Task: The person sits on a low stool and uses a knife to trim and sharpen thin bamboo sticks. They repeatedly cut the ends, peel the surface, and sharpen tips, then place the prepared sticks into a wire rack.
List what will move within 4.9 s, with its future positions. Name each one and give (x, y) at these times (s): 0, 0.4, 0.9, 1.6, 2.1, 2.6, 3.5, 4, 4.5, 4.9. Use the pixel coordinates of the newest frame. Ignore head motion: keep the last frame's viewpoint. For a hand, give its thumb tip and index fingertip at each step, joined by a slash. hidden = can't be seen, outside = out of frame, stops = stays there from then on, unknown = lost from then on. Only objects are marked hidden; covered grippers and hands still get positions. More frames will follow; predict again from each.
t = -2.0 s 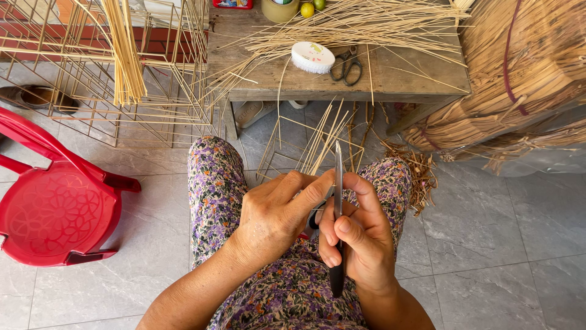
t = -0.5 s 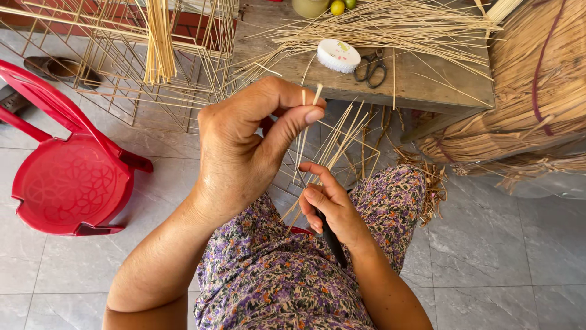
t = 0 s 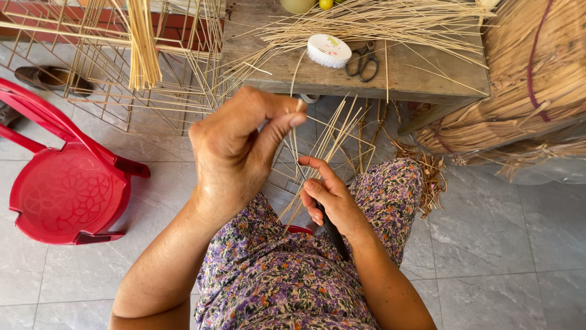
black-handled knife: (322, 213) (320, 198) (356, 194) (411, 174) (407, 176) (394, 178) (373, 176) (375, 176) (374, 176) (350, 201)
thin bamboo stick: (294, 133) (311, 167) (337, 169) (424, 155) (444, 133) (401, 141) (400, 82) stops
thin bamboo stick: hidden hidden hidden hidden hidden hidden hidden (297, 149) (300, 156) (317, 136)
left hand: (300, 114)/(296, 111) (297, 160)/(298, 153) (339, 221)/(348, 214) (363, 170)/(386, 164) (394, 116)/(407, 113) (387, 132)/(386, 130) (298, 150)/(292, 146) (310, 155)/(303, 158) (301, 158)/(305, 159) (319, 135)/(318, 132)
right hand: (306, 181)/(298, 162) (312, 174)/(306, 160) (354, 175)/(336, 174) (419, 157)/(416, 153) (413, 160)/(408, 157) (387, 165)/(383, 163) (372, 154)/(366, 151) (373, 155)/(365, 152) (392, 151)/(370, 146) (345, 201)/(344, 190)

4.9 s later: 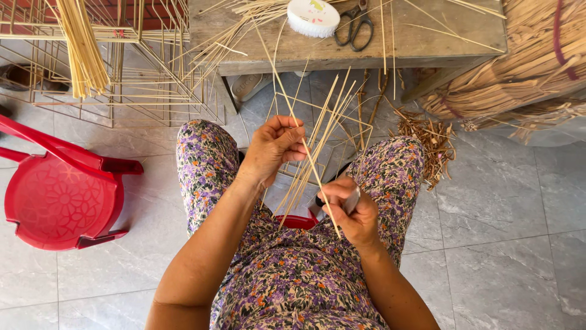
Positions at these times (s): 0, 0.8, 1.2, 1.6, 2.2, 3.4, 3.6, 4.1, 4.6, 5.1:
black-handled knife: (337, 202) (337, 213) (353, 278) (344, 280) (343, 278) (358, 284) (356, 281) (357, 270) (357, 277) (355, 268)
thin bamboo stick: (299, 131) (306, 189) (330, 194) (331, 192) (332, 187) (351, 185) (352, 182) (354, 183) (352, 188) (346, 184)
left hand: (300, 130)/(300, 126) (325, 219)/(330, 202) (322, 242)/(328, 219) (329, 256)/(335, 240) (318, 247)/(331, 230) (329, 253)/(356, 230) (333, 248)/(353, 224) (339, 255)/(356, 222) (334, 250)/(346, 234) (336, 246)/(346, 227)
right hand: (332, 202)/(330, 191) (331, 221)/(314, 210) (379, 278)/(350, 205) (365, 280)/(341, 218) (360, 277)/(341, 216) (382, 277)/(357, 215) (380, 273)/(359, 210) (383, 259)/(362, 215) (383, 265)/(362, 213) (382, 251)/(355, 208)

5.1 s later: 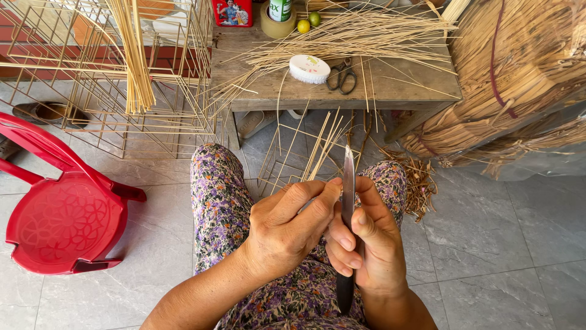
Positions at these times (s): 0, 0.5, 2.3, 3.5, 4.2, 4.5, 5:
black-handled knife: (347, 229) (343, 227) (319, 213) (297, 218) (398, 126) (405, 88) (357, 171)
thin bamboo stick: (339, 191) (333, 189) (273, 171) (285, 146) (300, 131) stops
left hand: (331, 207)/(338, 181) (330, 194)/(334, 176) unknown
right hand: (367, 211)/(346, 183) (361, 210)/(345, 182) (311, 182)/(301, 174) (283, 216)/(273, 204) (383, 111)/(382, 109) (395, 73)/(403, 58) (343, 155)/(338, 153)

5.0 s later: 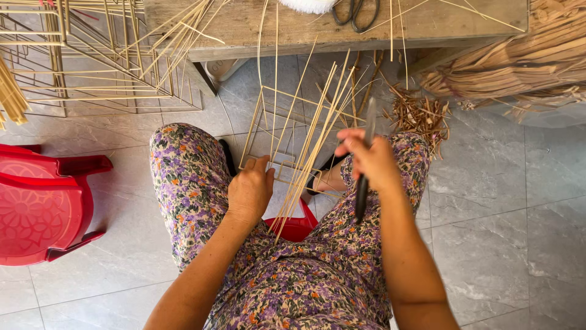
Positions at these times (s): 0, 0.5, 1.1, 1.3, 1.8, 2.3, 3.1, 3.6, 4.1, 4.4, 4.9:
black-handled knife: (365, 160) (334, 175) (334, 176) (335, 176) (350, 180) (344, 193) (366, 243) (369, 268) outside outside outside
thin bamboo stick: hidden hidden (305, 140) (300, 143) (305, 154) (322, 143) (300, 141) (314, 187) (372, 294) (369, 297) (369, 299)
left hand: (273, 169)/(266, 156) (277, 169)/(268, 155) (297, 167)/(289, 169) (293, 166)/(287, 168) (293, 179)/(294, 180) (306, 192)/(310, 192) (317, 200)/(316, 194) (301, 190)/(302, 152) (370, 294)/(387, 284) (363, 295)/(375, 287) (361, 297)/(375, 290)
right hand: (349, 139)/(342, 133) (315, 145)/(317, 149) (314, 149)/(319, 155) (316, 149)/(319, 154) (332, 149)/(330, 148) (327, 172)/(327, 178) (348, 216)/(343, 205) (342, 243)/(337, 236) outside/(427, 259) outside/(396, 260) outside/(392, 264)

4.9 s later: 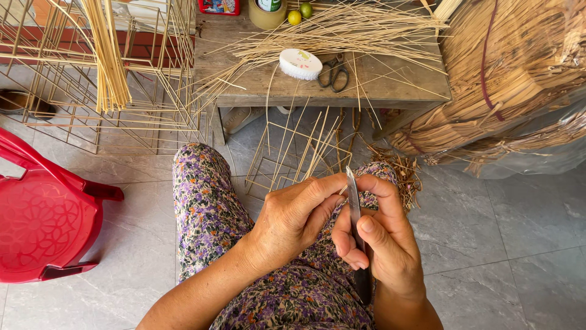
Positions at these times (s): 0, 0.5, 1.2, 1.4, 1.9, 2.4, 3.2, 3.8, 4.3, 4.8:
black-handled knife: (358, 235) (357, 233) (356, 232) (357, 230) (361, 239) (340, 236) (326, 234) (340, 224) stops
thin bamboo stick: (342, 192) (342, 188) (346, 186) (350, 186) (360, 189) (335, 164) (296, 134) (279, 158) (291, 143) (291, 143)
left hand: (339, 200)/(344, 175) (331, 200)/(343, 172) (327, 198)/(342, 176) (331, 195)/(340, 174) (345, 193)/(345, 171) (331, 144)/(324, 125) (310, 117)/(311, 111) (280, 148)/(279, 150) (284, 145)/(276, 142) (304, 180)/(294, 177)
right hand: (371, 217)/(357, 178) (370, 216)/(356, 178) (367, 210)/(351, 182) (366, 209)/(351, 178) (364, 205)/(351, 174) (326, 192)/(315, 174) (308, 198)/(299, 188) (334, 192)/(325, 186) stops

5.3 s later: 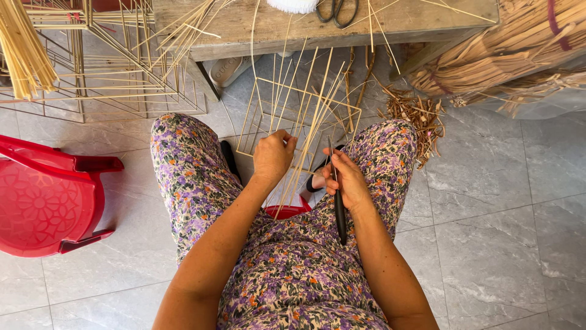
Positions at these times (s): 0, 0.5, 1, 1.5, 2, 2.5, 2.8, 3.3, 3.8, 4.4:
black-handled knife: (336, 191) (328, 202) (337, 221) (381, 260) (371, 258) (368, 254) (369, 255) (362, 245) (364, 242) (338, 232)
thin bamboo stick: (298, 128) (307, 124) (311, 141) (350, 196) (356, 196) (357, 188) (360, 187) (349, 184) (349, 178) (289, 138)
left hand: (295, 139)/(289, 143) (308, 133)/(305, 131) (304, 106)/(305, 74) (349, 200)/(363, 169) (347, 207)/(361, 184) (342, 202)/(355, 179) (337, 202)/(358, 180) (337, 195)/(347, 176) (337, 189)/(339, 165) (290, 126)/(291, 123)
right hand: (336, 155)/(325, 151) (314, 173)/(310, 174) (316, 201)/(311, 203) (407, 249)/(390, 165) (393, 242)/(382, 173) (388, 237)/(380, 171) (389, 234)/(376, 172) (375, 222)/(363, 162) (370, 203)/(355, 156) (317, 185)/(307, 166)

